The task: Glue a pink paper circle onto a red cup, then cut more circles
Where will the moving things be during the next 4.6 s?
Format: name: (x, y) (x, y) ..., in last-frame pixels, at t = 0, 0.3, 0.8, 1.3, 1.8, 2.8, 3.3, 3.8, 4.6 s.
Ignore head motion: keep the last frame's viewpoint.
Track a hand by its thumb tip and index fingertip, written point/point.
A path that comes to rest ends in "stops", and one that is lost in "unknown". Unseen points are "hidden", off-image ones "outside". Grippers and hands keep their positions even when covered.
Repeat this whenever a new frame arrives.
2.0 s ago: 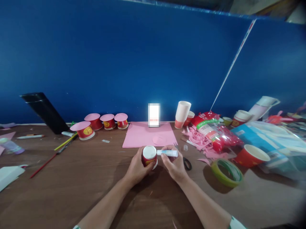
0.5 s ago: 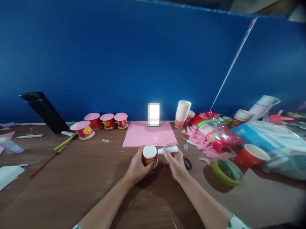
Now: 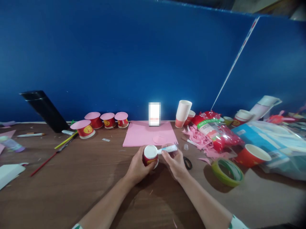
red paper cup with yellow emblem: (151, 156) (150, 156) (150, 155) (149, 155) (149, 155) (151, 157) (150, 156) (149, 155) (144, 151)
white glue stick: (168, 149) (169, 149) (170, 149) (168, 151) (168, 151) (168, 148) (170, 148) (170, 148) (190, 146)
left hand: (155, 161)/(152, 148) (153, 160)/(151, 147) (152, 160)/(149, 146) (152, 159)/(150, 146) (153, 159)/(149, 146) (153, 161)/(152, 148) (153, 160)/(151, 147) (153, 158)/(149, 145) (147, 156)/(141, 143)
right hand: (163, 151)/(163, 148) (163, 151)/(163, 148) (165, 150)/(165, 148) (163, 152)/(163, 151) (161, 154)/(162, 152) (164, 149)/(165, 146) (165, 149)/(166, 148) (166, 148)/(166, 145) (191, 149)/(191, 146)

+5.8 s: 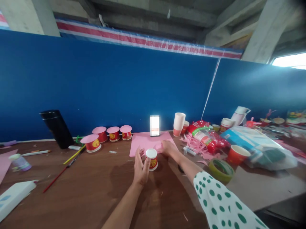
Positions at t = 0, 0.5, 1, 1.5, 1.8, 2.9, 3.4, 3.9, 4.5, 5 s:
pink paper circle: (159, 146) (162, 149) (165, 156) (166, 161) (169, 163) (181, 176) (161, 153) (156, 151) (156, 154) (156, 155)
left hand: (147, 158)/(140, 147) (136, 154)/(136, 147) (136, 154)/(138, 148) (144, 154)/(148, 150) (161, 171)/(162, 167) (168, 171)/(166, 164) (154, 147)/(150, 146) (150, 147)/(146, 149) (151, 150)/(147, 153) (151, 151)/(147, 154)
right hand: (159, 149)/(160, 143) (166, 150)/(166, 145) (169, 156)/(166, 153) (165, 163)/(163, 151) (168, 165)/(164, 158) (179, 182)/(171, 164) (160, 148)/(160, 144) (154, 145)/(155, 142) (154, 147)/(155, 144) (155, 148)/(156, 145)

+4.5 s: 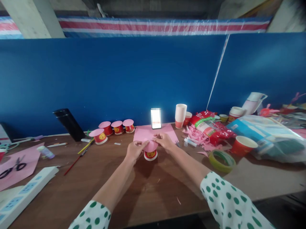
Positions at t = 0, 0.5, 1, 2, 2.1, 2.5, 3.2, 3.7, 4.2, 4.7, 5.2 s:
left hand: (149, 142)/(145, 145) (149, 143)/(146, 146) (142, 142)/(138, 141) (149, 147)/(142, 141) stops
right hand: (152, 139)/(153, 136) (153, 140)/(154, 137) (156, 138)/(156, 140) (152, 147)/(153, 140) (152, 146)/(152, 140) (152, 146)/(153, 139) (153, 144)/(153, 140) (153, 142)/(153, 142) (156, 144)/(155, 141) (154, 146)/(154, 140) (153, 155)/(154, 140)

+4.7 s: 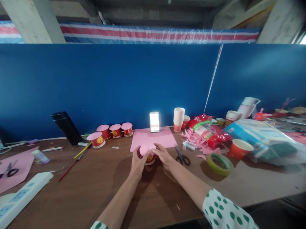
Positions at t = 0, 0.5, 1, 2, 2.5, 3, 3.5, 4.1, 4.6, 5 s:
red paper cup with yellow emblem: (150, 158) (149, 157) (148, 158) (148, 158) (147, 159) (111, 144) (111, 141) stops
pink paper circle: (147, 149) (148, 149) (148, 149) (148, 149) (146, 151) (109, 138) (109, 135) stops
left hand: (149, 151)/(141, 145) (148, 151)/(140, 146) (149, 149)/(140, 145) (150, 160)/(140, 146) (148, 161)/(142, 150) (115, 145)/(105, 142) (114, 142)/(105, 140) stops
right hand: (153, 149)/(153, 144) (152, 159)/(153, 144) (150, 159)/(151, 147) (150, 159)/(152, 147) (149, 159)/(151, 148) (149, 160)/(149, 150) (149, 160)/(147, 151) stops

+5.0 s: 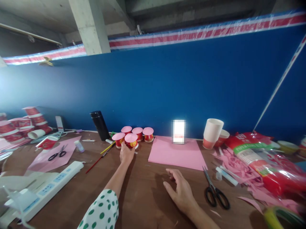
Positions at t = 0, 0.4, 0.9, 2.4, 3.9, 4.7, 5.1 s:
white glue stick: (227, 176) (227, 176) (227, 176) (227, 176) (227, 176) (226, 169) (224, 173)
clear glue stick cap: (219, 176) (219, 176) (219, 176) (219, 176) (219, 176) (220, 176) (214, 195)
left hand: (135, 146)/(126, 141) (136, 146)/(126, 142) (135, 146)/(126, 142) (134, 154)/(126, 149) (139, 175)/(133, 166) stops
right hand: (168, 182)/(167, 170) (168, 182)/(167, 171) (168, 183)/(167, 171) (168, 183)/(168, 171) (197, 188)/(194, 177) (228, 175)/(232, 172) (224, 177)/(226, 176)

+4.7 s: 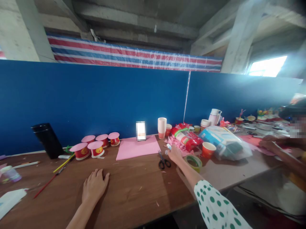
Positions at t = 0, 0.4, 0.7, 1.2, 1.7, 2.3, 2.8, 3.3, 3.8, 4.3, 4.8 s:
white glue stick: (170, 147) (168, 149) (162, 171) (161, 201) (158, 202) (159, 203) (154, 177) (164, 159) (170, 148) stops
clear glue stick cap: (166, 152) (161, 161) (155, 171) (150, 205) (145, 195) (147, 197) (149, 173) hidden hidden hidden hidden
smartphone with lit screen: (141, 130) (141, 130) (141, 130) (141, 130) (141, 130) (141, 130) (141, 130) (141, 130) (140, 131) (140, 133) (130, 147)
left hand: (107, 174)/(101, 170) (107, 174)/(103, 171) (120, 181)/(120, 177) (152, 207)/(153, 198) (145, 197)/(144, 189) (149, 199)/(147, 192) (152, 179)/(151, 172) (127, 152)/(123, 148) (125, 154)/(121, 150) (126, 150)/(123, 147) (121, 147)/(131, 145)
right hand: (170, 149)/(172, 147) (167, 151)/(169, 150) (156, 171)/(158, 176) (155, 205)/(151, 207) (160, 205)/(157, 206) (159, 209)/(158, 204) (158, 180)/(155, 178) (163, 145)/(163, 143) (143, 131)/(145, 130) (144, 133)/(144, 133) (135, 146)/(135, 146)

